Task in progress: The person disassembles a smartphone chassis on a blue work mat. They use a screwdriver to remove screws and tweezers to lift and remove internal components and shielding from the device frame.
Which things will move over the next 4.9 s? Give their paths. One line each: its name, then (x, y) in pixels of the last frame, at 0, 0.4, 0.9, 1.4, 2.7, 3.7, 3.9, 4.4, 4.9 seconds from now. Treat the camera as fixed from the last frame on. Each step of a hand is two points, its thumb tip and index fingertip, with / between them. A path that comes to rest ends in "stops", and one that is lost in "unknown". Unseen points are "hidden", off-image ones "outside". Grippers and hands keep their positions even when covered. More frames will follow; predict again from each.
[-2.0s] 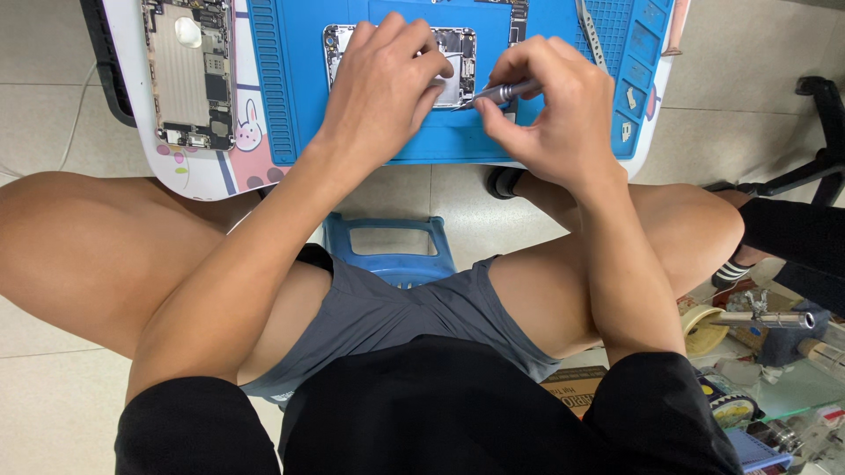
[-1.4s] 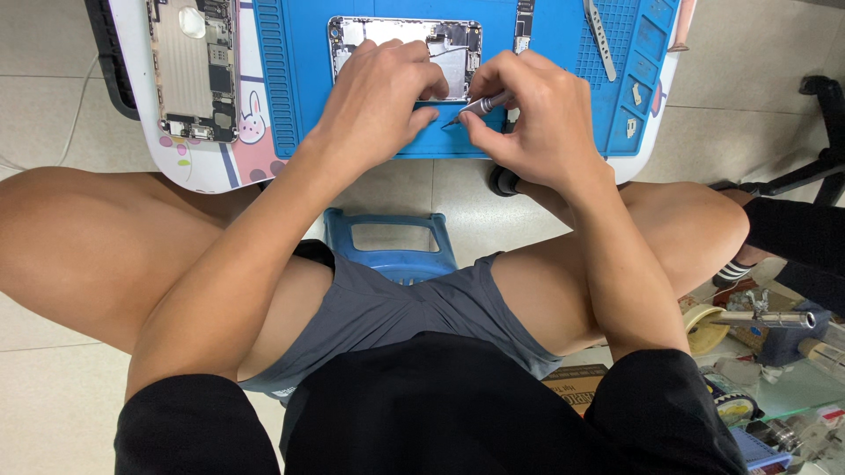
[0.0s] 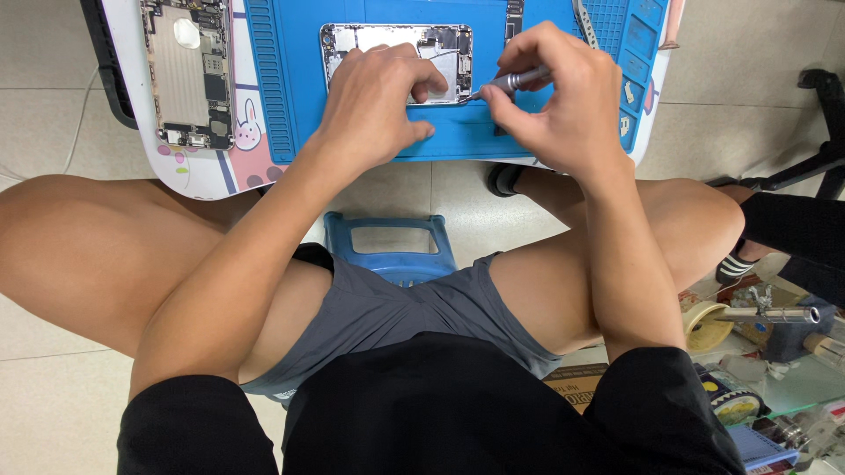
gray precision screwdriver: (515, 82) (531, 61) (524, 46) (519, 44) (510, 36) (506, 45) (510, 46) (502, 59) (500, 60)
left hand: (429, 130)/(440, 89) (444, 105)/(442, 76) (459, 108)/(457, 53) stops
right hand: (491, 89)/(508, 71) (501, 53)/(529, 42) (496, 35)/(522, 32) (487, 35)/(512, 28) (497, 36)/(509, 15) (520, 31)/(515, 21) (527, 33)/(522, 25) (516, 41)/(510, 34) (515, 41)/(509, 36)

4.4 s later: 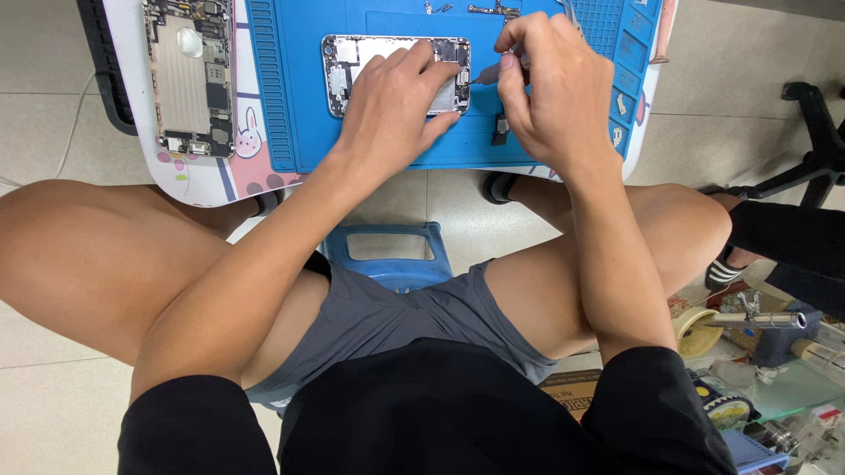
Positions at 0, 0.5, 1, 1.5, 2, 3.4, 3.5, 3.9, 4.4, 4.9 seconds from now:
gray precision screwdriver: (499, 71) (497, 72) (498, 71) (481, 81) (485, 79) (505, 76) (492, 77) (508, 76) (500, 76) (499, 77)
right hand: (513, 54)/(507, 48) (512, 54)/(506, 50) (516, 53)/(508, 48) (490, 55)/(500, 60) (495, 57)/(495, 57) (496, 68)/(498, 42) (505, 61)/(496, 42) (525, 58)/(513, 39) (518, 58)/(507, 44) (519, 59)/(507, 43)

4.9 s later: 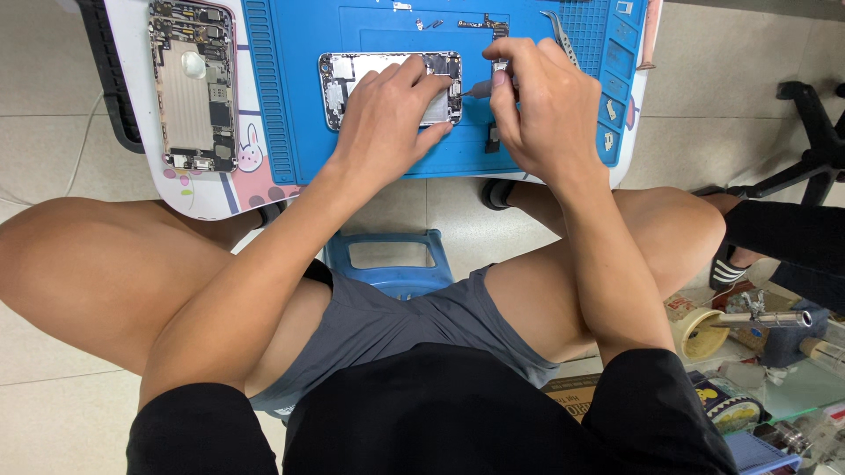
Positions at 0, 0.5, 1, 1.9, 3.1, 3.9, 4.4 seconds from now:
gray precision screwdriver: (488, 88) (494, 96) (496, 92) (502, 85) (511, 89) (499, 94) (495, 96)
left hand: (450, 127)/(446, 79) (455, 120)/(448, 86) (423, 101)/(420, 92) (428, 114)/(422, 90) (401, 92)/(406, 103) (403, 103)/(409, 89) (401, 87)/(401, 107)
right hand: (506, 72)/(495, 56) (510, 76)/(497, 62) (513, 75)/(500, 60) (525, 68)/(514, 52) (531, 74)/(519, 57) (517, 76)/(504, 63) (513, 77)/(499, 64)

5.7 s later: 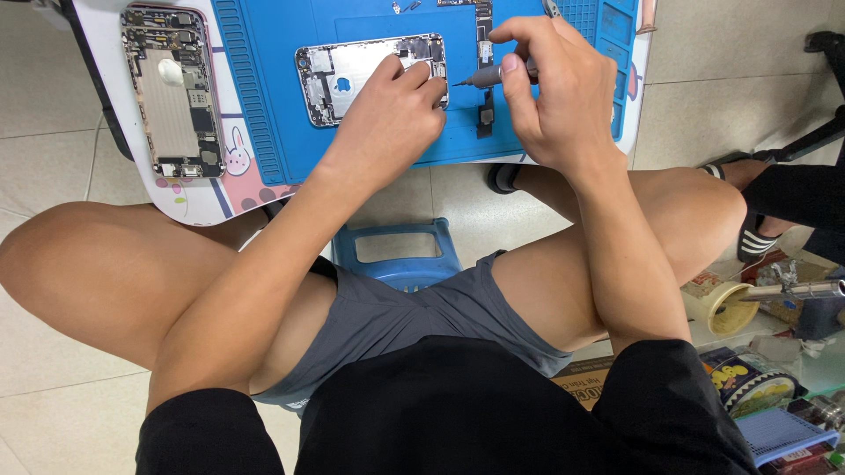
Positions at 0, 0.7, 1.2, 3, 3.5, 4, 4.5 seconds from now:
gray precision screwdriver: (495, 75) (486, 67) (483, 59) hidden hidden hidden hidden
curved metal tweezers: (552, 8) (552, 8) (552, 8) (552, 8) (535, 5) (470, 76) (463, 81)
left hand: (415, 108)/(415, 130) (431, 86)/(426, 86) (440, 77)/(432, 58) (432, 93)/(428, 63) stops
right hand: (514, 58)/(499, 41) (504, 49)/(492, 36) (497, 42)/(489, 34) outside (530, 31)/(540, 17) (481, 80)/(474, 73) (474, 79)/(469, 75)

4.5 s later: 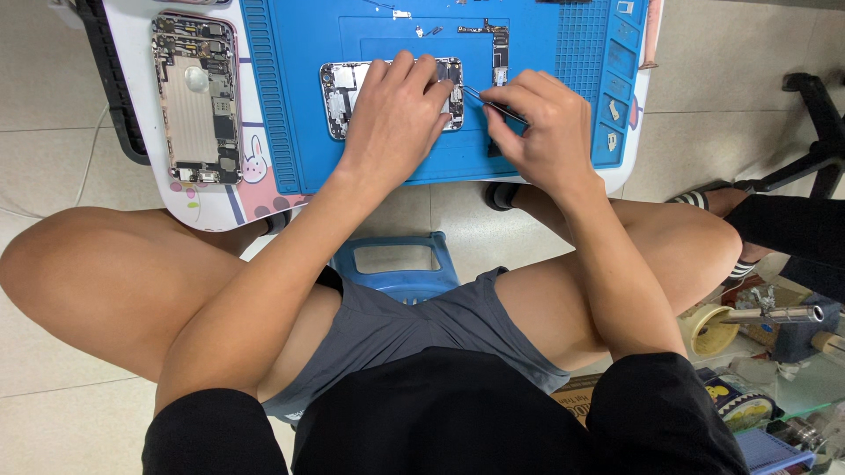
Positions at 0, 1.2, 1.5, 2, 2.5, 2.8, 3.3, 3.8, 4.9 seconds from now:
curved metal tweezers: (503, 111) (489, 94) (489, 93) (487, 92) (485, 93) stops
right hand: (488, 102)/(484, 99) (494, 87)/(486, 90) stops

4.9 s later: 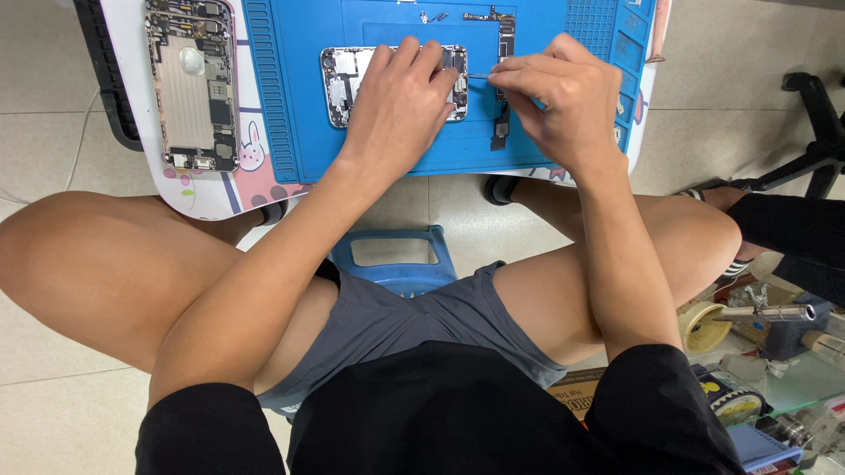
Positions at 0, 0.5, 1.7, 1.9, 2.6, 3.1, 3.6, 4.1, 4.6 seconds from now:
curved metal tweezers: (492, 78) (492, 79) (493, 80) (494, 84) (494, 89) (508, 91) (500, 93) stops
left hand: (451, 102)/(448, 71) (451, 101)/(449, 71) (453, 94)/(451, 68) (461, 89)/(457, 68) (460, 90)/(462, 81) (424, 118)/(421, 135) (417, 123)/(414, 134) (411, 123)/(422, 130) (407, 124)/(407, 147)
right hand: (503, 70)/(492, 80) (499, 74)/(490, 81) (503, 73)/(493, 82) (504, 77)/(492, 87) (501, 82)/(491, 91) (514, 85)/(506, 96) (508, 84)/(501, 96) stops

